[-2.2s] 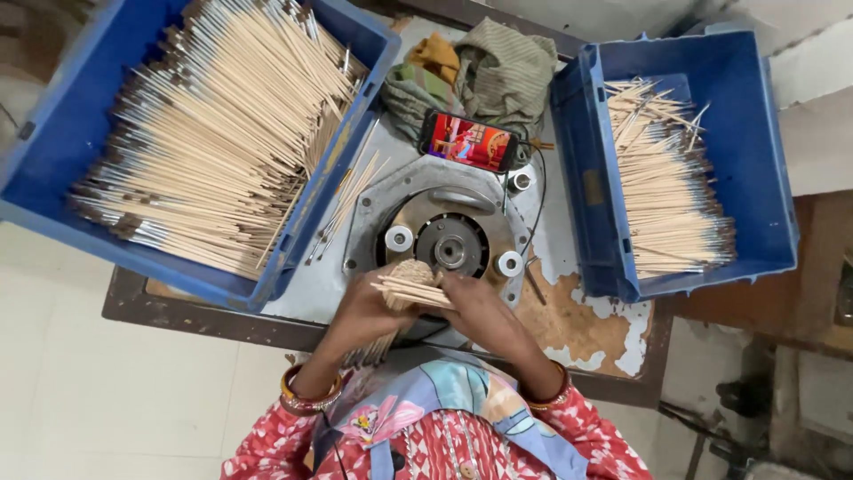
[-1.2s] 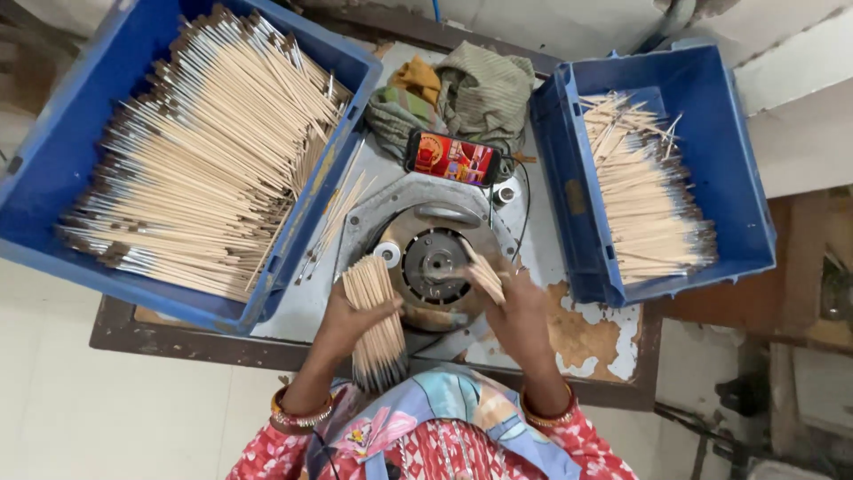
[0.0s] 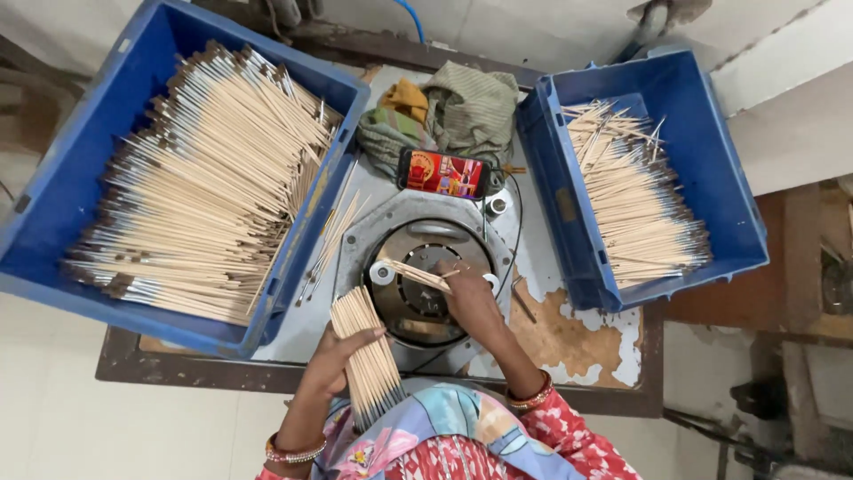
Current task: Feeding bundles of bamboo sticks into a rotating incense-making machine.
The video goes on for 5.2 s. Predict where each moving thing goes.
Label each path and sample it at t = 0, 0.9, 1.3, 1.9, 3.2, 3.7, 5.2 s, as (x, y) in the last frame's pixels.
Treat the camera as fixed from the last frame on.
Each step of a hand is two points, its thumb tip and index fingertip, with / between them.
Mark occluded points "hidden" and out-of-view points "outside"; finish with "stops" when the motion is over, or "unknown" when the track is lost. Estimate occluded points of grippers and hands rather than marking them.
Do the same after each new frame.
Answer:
large bundle of wooden brush sticks: (367, 353) (370, 340) (372, 335) (381, 337) (371, 339) stops
small bunch of wooden brush sticks: (424, 276) (428, 269) (463, 275) (404, 315) (477, 294) (434, 273) (426, 263)
left hand: (377, 329)/(374, 314) (383, 323)/(379, 307) (394, 323)/(387, 308) (406, 335)/(401, 303) (395, 327)/(387, 306) (387, 333)/(383, 311) (376, 319)/(374, 309)
right hand: (448, 284)/(442, 267) (447, 279)/(442, 258) (463, 299)/(461, 277) (425, 323)/(422, 294) (464, 313)/(459, 288) (442, 291)/(438, 271) (452, 282)/(448, 264)

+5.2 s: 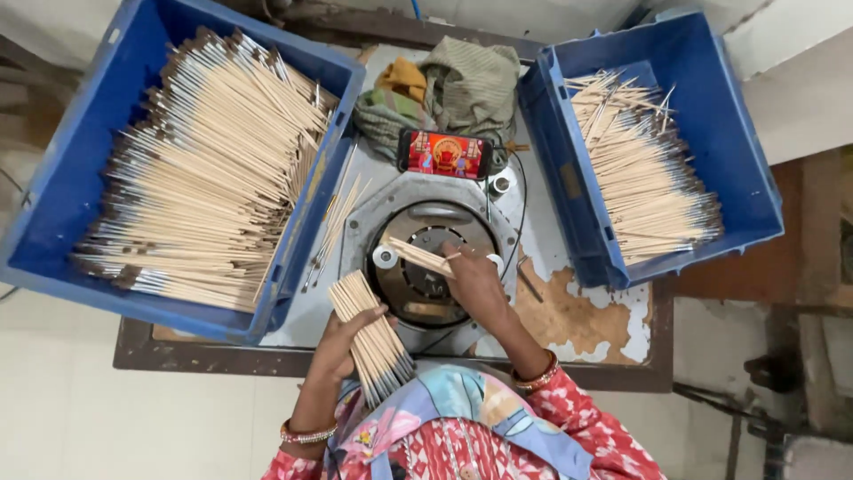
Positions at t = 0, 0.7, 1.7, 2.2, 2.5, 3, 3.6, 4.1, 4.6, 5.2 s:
large bundle of wooden brush sticks: (371, 335) (376, 343) (372, 344) (379, 343) (378, 342) (384, 344) (376, 343) (380, 341) (387, 351) (369, 347)
small bunch of wooden brush sticks: (424, 259) (420, 271) (421, 267) (458, 280) (423, 265) (436, 305) (439, 258) (434, 294) (416, 321) (427, 271)
left hand: (377, 317)/(375, 307) (384, 318)/(381, 307) (381, 327)/(379, 317) (402, 331)/(396, 311) (392, 333)/(386, 317) (407, 339)/(400, 307) (390, 333)/(385, 317) (395, 328)/(391, 315) (414, 350)/(417, 321) (381, 331)/(381, 320)
right hand: (450, 276)/(446, 258) (454, 278)/(447, 258) (447, 282)/(439, 259) (455, 297)/(457, 276) (450, 279)/(446, 260) (436, 321)/(440, 305) (450, 286)/(446, 255) (456, 308)/(454, 284) (423, 342)/(432, 327) (449, 284)/(448, 261)

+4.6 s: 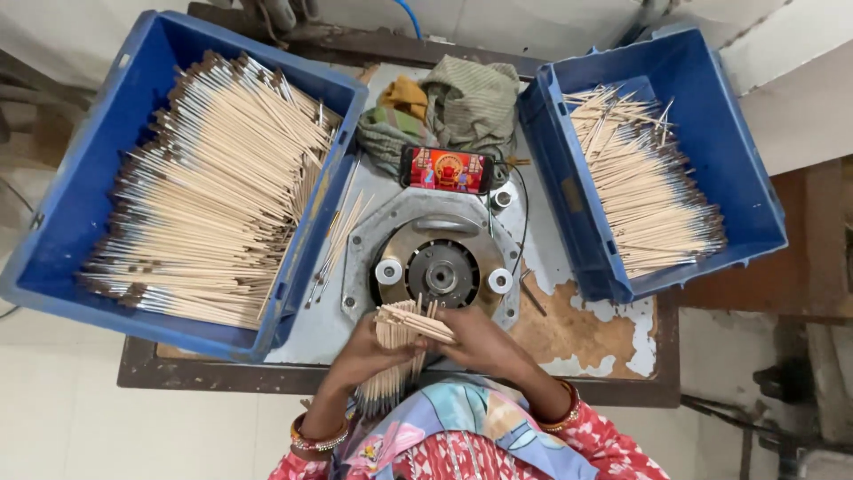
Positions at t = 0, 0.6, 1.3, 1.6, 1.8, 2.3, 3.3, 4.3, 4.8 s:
large bundle of wooden brush sticks: (391, 353) (373, 349) (384, 355) (377, 351) (385, 341) (377, 347) stops
small bunch of wooden brush sticks: (420, 323) (431, 273) (429, 281) (431, 276) (408, 324) (429, 267) (430, 279) (431, 295) (431, 284)
left hand: (418, 352)/(421, 323) (385, 333)/(385, 322) (387, 324)/(387, 315) (389, 337)/(386, 320) (413, 340)/(408, 311) (384, 328)/(383, 318) (391, 339)/(389, 324) (400, 333)/(393, 311) (394, 323)/(387, 311)
right hand: (427, 344)/(436, 329) (453, 286)/(452, 263) (456, 286)/(450, 260) (447, 290)/(444, 264) (425, 327)/(429, 307) (451, 279)/(449, 266) (453, 288)/(449, 269) (433, 304)/(429, 284) (458, 289)/(455, 267)

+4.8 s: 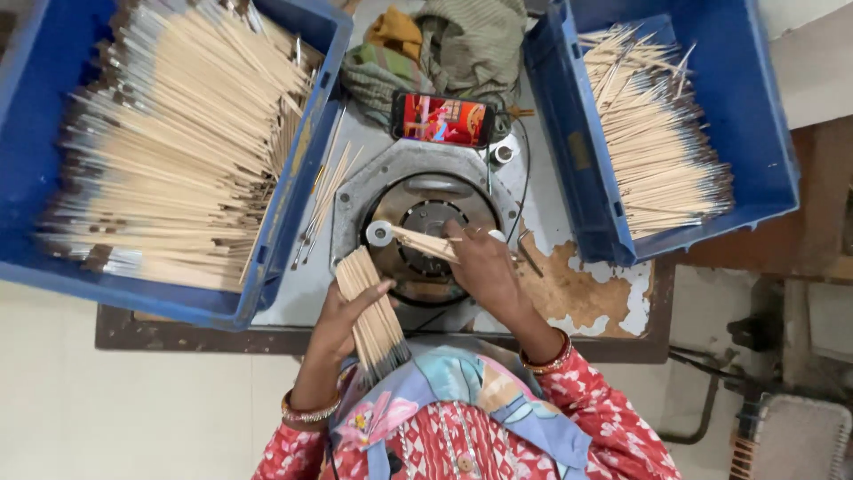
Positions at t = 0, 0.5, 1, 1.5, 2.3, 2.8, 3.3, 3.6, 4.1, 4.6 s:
large bundle of wooden brush sticks: (372, 313) (382, 312) (387, 312) (387, 319) (350, 314) (379, 306) (358, 311) (356, 315) (364, 299) (362, 312)
small bunch of wooden brush sticks: (426, 245) (458, 254) (450, 250) (451, 256) (632, 193) hidden hidden hidden hidden hidden
small bunch of wooden brush sticks: hidden hidden hidden hidden hidden hidden (483, 246) (447, 230) (476, 262) (449, 227)
left hand: (386, 285)/(379, 272) (400, 306)/(392, 285) (410, 315)/(399, 288) (411, 316)/(401, 298) (362, 301)/(357, 286) (404, 300)/(398, 282) (365, 289)/(365, 279) (368, 298)/(368, 280) (395, 300)/(393, 283) (375, 304)/(372, 287)
right hand: (455, 251)/(452, 228) (436, 278)/(441, 280) (429, 273)/(432, 273) (430, 277)/(428, 275) (622, 193)/(632, 161) (442, 264)/(445, 248) (503, 244)/(493, 241) (433, 235)/(434, 233) (470, 253)/(463, 252) (435, 242)/(434, 241)

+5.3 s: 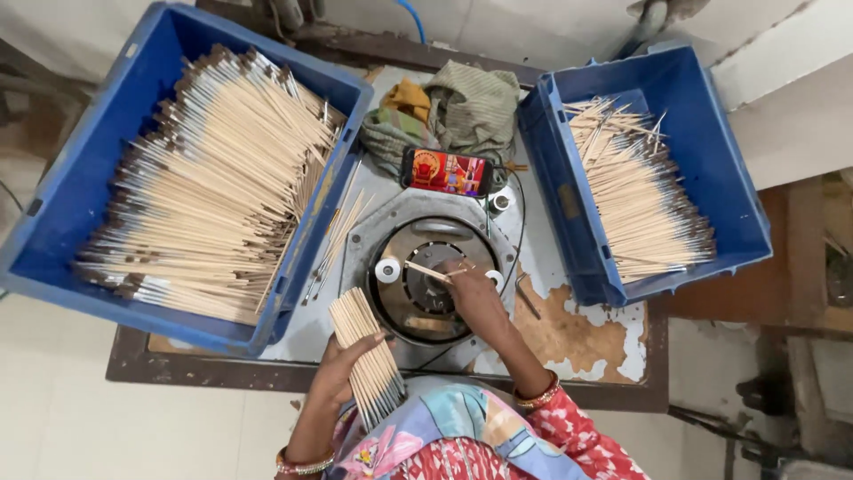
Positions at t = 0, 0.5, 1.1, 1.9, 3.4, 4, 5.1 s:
small bunch of wooden brush sticks: (431, 273) (467, 269) (409, 318) (422, 319) (432, 276) (424, 275) (430, 288)
left hand: (376, 333)/(378, 323) (392, 332)/(385, 320) (398, 348)/(394, 316) (398, 347)/(394, 316) (379, 337)/(376, 325) (358, 325)/(359, 317) (377, 339)/(378, 329)
right hand: (451, 280)/(446, 268) (465, 292)/(462, 283) (428, 318)/(425, 307) (443, 332)/(441, 320) (440, 289)/(435, 277) (447, 289)/(445, 265) (439, 298)/(433, 278)

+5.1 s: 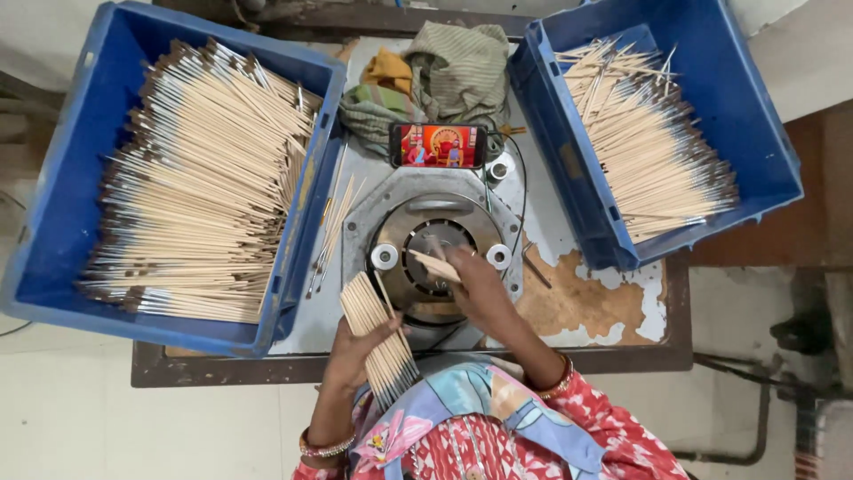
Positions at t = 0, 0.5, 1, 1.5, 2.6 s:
small bunch of wooden brush sticks: (437, 268) (427, 267) (406, 324) (430, 268) (428, 260)
left hand: (390, 322)/(392, 311) (395, 326)/(389, 316) (415, 339)/(412, 320) (390, 329)/(385, 321) (384, 314)/(386, 307)
right hand: (448, 278)/(440, 258) (467, 272)/(455, 254) (431, 335)/(435, 322) (459, 273)/(452, 249) (464, 268)/(454, 245)

